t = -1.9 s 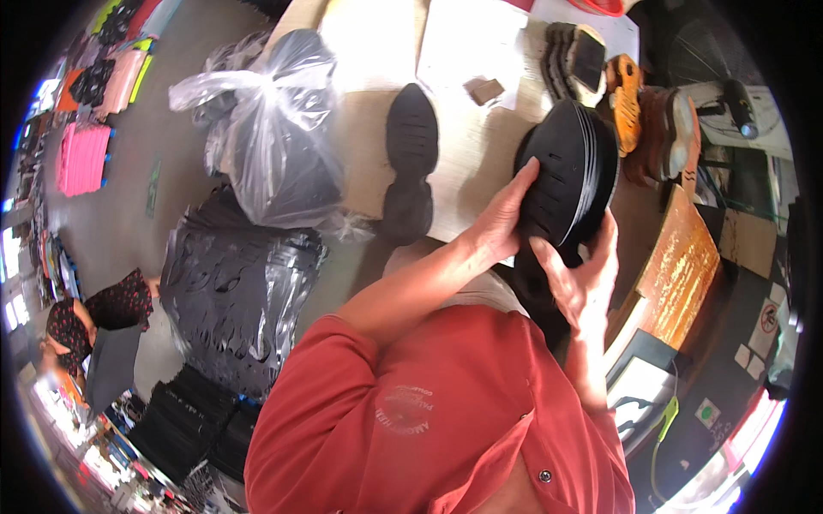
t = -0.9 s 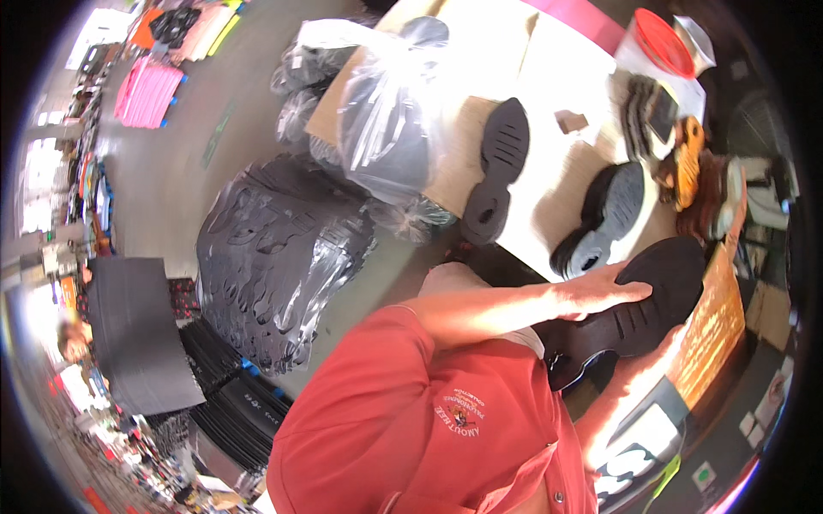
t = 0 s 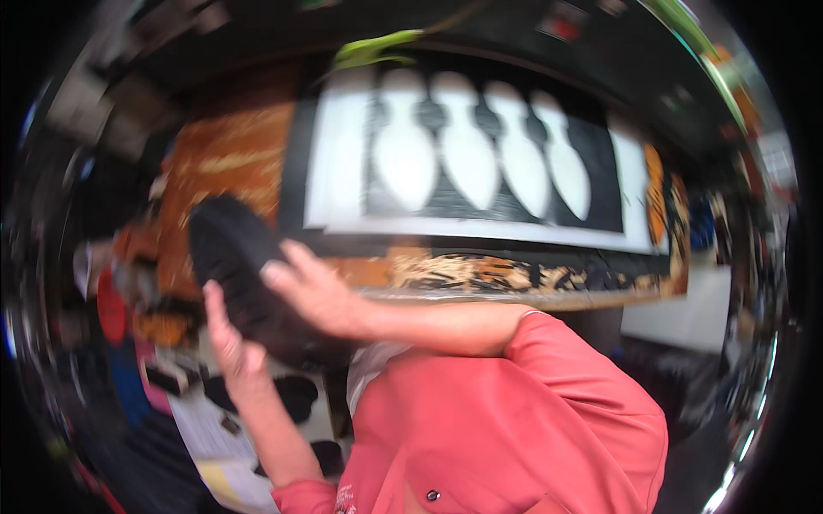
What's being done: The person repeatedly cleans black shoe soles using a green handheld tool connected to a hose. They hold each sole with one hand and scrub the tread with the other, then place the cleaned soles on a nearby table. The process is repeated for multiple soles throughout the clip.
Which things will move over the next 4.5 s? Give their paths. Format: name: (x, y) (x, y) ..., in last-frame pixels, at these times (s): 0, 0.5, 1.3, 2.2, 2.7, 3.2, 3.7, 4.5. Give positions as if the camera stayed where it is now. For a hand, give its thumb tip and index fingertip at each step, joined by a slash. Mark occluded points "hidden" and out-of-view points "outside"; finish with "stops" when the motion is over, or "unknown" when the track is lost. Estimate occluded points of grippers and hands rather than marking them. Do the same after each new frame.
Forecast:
stack of black shoe soles: (264, 289) (266, 235) (281, 212) (305, 210) (304, 216) (312, 200) (292, 220) (298, 228)
left hand: (209, 286)/(231, 263) (232, 185)/(259, 184) (263, 183)/(264, 184) (298, 186)/(266, 174) (306, 202)/(262, 171) (317, 197)/(273, 169) (282, 198)/(263, 175) (311, 228)/(262, 172)
right hand: (271, 272)/(270, 251) (268, 208)/(288, 210) (292, 212)/(313, 207) (328, 207)/(347, 173) (326, 187)/(342, 173) (328, 188)/(341, 170) (296, 213)/(305, 201) (325, 254)/(326, 252)

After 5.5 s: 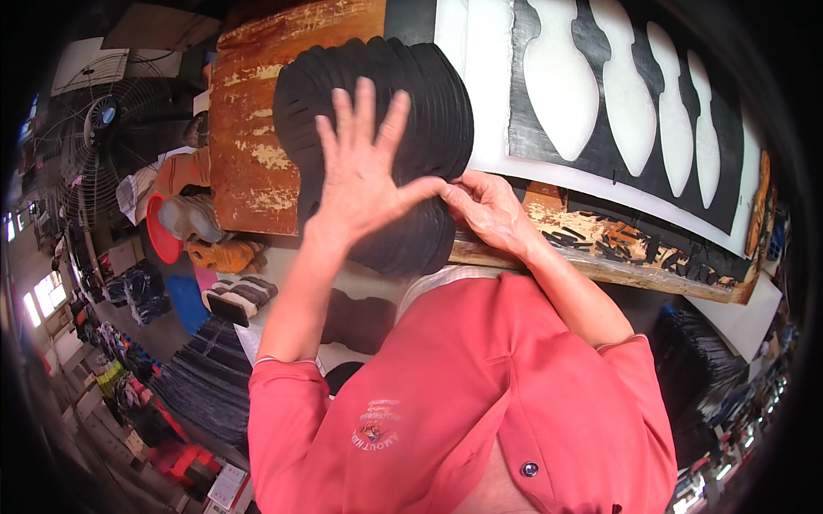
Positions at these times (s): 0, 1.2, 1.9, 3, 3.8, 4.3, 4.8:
stack of black shoe soles: (383, 152) hidden (363, 141) (364, 139) (368, 139) stops
green air gun with hose: hidden outside (579, 48) (547, 160) (476, 154) (533, 142) (546, 182)
right hand: (445, 192)/(437, 190) outside (599, 96)/(584, 79) (551, 192)/(558, 172) (496, 160)/(503, 141) (534, 176)/(545, 158) (561, 182)/(570, 166)

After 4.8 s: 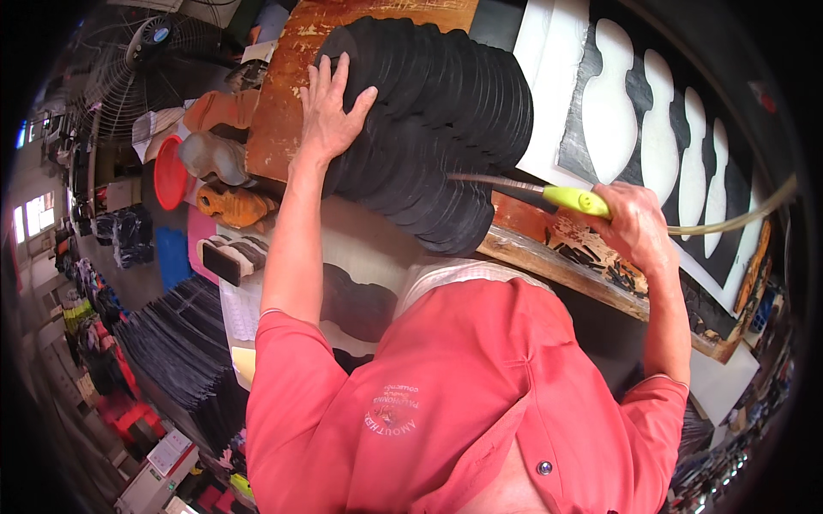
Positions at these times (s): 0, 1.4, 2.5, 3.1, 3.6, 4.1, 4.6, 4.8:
stack of black shoe soles: (422, 128) hidden (408, 121) (400, 118) (404, 120) stops
green air gun with hose: (577, 200) (635, 203) (555, 193) (522, 119) (547, 141) (594, 151) (599, 186) (611, 183)
right hand: (590, 203)/(601, 191) (629, 219)/(638, 211) (570, 204)/(578, 194) (533, 135)/(543, 125) (556, 148)/(566, 138) (588, 174)/(597, 166) (600, 201)/(607, 189) (608, 198)/(621, 195)

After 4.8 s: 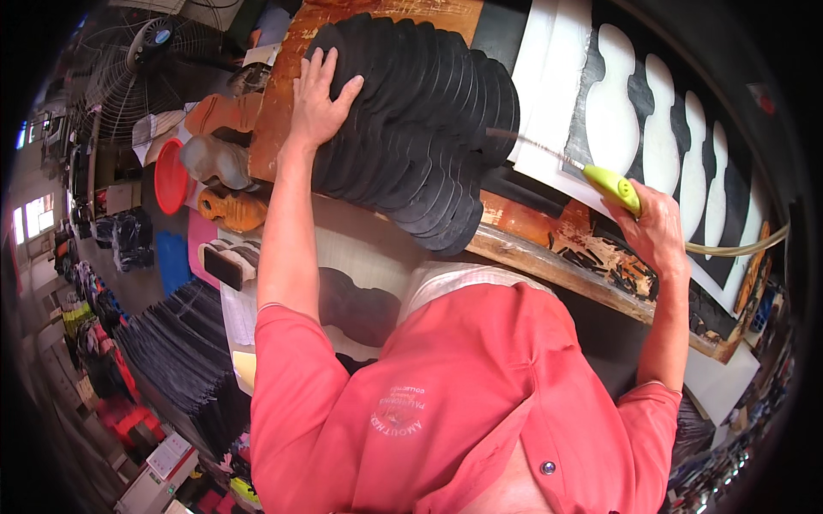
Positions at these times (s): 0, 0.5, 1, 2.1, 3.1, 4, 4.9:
green air gun with hose: (613, 188) (621, 209) (599, 220) (509, 67) (575, 234) (538, 58) (563, 59)
left hand: (359, 82)/(332, 48) (360, 83)/(332, 48) (362, 83)/(334, 49) (329, 67)/(326, 46) (340, 70)/(328, 45) (327, 67)/(329, 48) (339, 71)/(335, 46)
right hand: (611, 202)/(623, 199) (625, 217)/(635, 211) (603, 240)/(614, 226) (511, 87)/(522, 81) (594, 252)/(604, 238) (541, 78)/(555, 73) (557, 82)/(571, 71)

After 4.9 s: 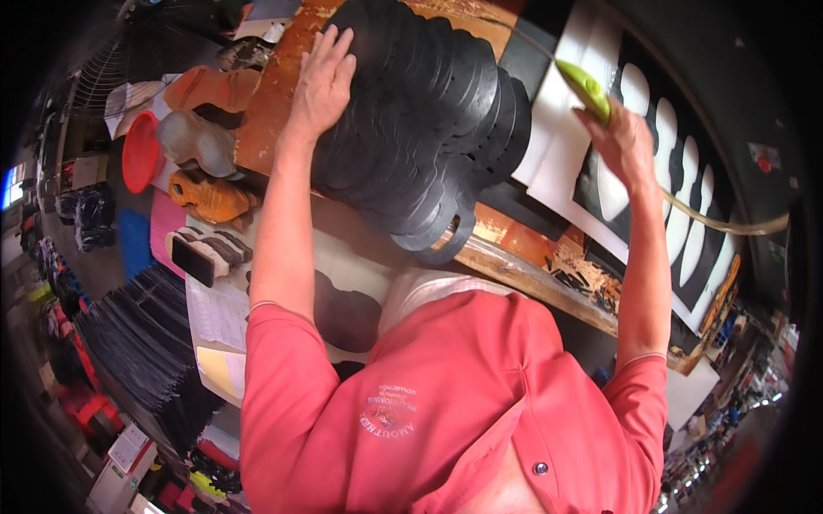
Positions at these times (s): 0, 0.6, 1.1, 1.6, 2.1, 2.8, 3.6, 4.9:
stack of black shoe soles: (414, 122) (416, 129) (382, 93) (364, 91) (353, 59) (453, 194) (472, 135) (461, 144)
green air gun with hose: (585, 90) outside outside outside outside outside hidden hidden
left hand: (352, 59)/(352, 30) (351, 58)/(351, 30) (338, 56)/(341, 35) (317, 81)/(328, 67) (337, 79)/(347, 49) (365, 237)/(384, 68) (391, 163)/(461, 147) (452, 213)/(432, 128)
right hand: (576, 111)/(589, 102) (485, 193)/(487, 187) (370, 90)/(389, 74) (362, 115)/(356, 86) (396, 145)/(398, 55) (520, 241)/(448, 197) (496, 298)/(508, 170) (473, 206)/(466, 192)

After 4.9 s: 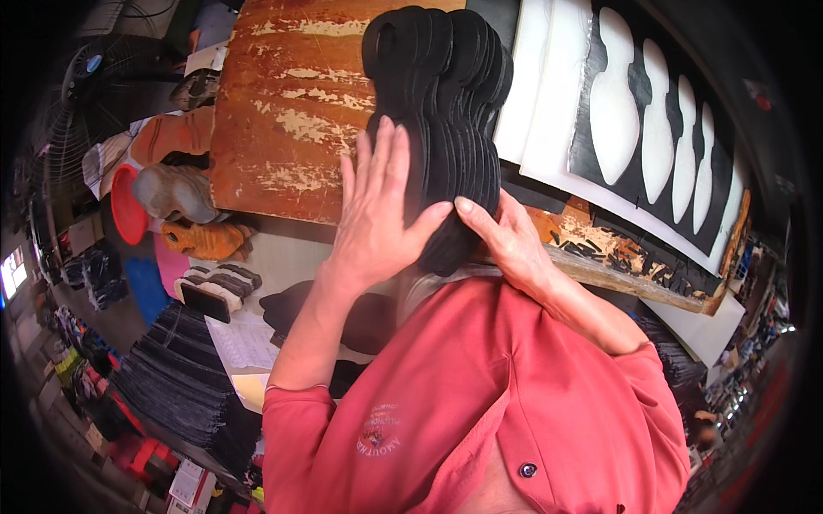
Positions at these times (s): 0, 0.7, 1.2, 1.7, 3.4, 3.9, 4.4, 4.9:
stack of black shoe soles: (437, 135) (417, 140) (401, 133) (391, 131) stops
green air gun with hose: hidden hidden hidden hidden (604, 192) (609, 210) (623, 219) (614, 229)
left hand: (444, 210)/(403, 126) (480, 215)/(453, 128) (442, 197)/(395, 121) (427, 189)/(387, 119) (330, 139)/(292, 103) (343, 135)/(304, 88) (361, 134)/(309, 87) (319, 113)/(283, 86)
right hand: (464, 201)/(455, 182) (496, 187)/(478, 218) (490, 204)/(469, 211) outside (593, 201)/(597, 190) (601, 203)/(611, 195) (612, 226)/(621, 220) (606, 222)/(620, 222)

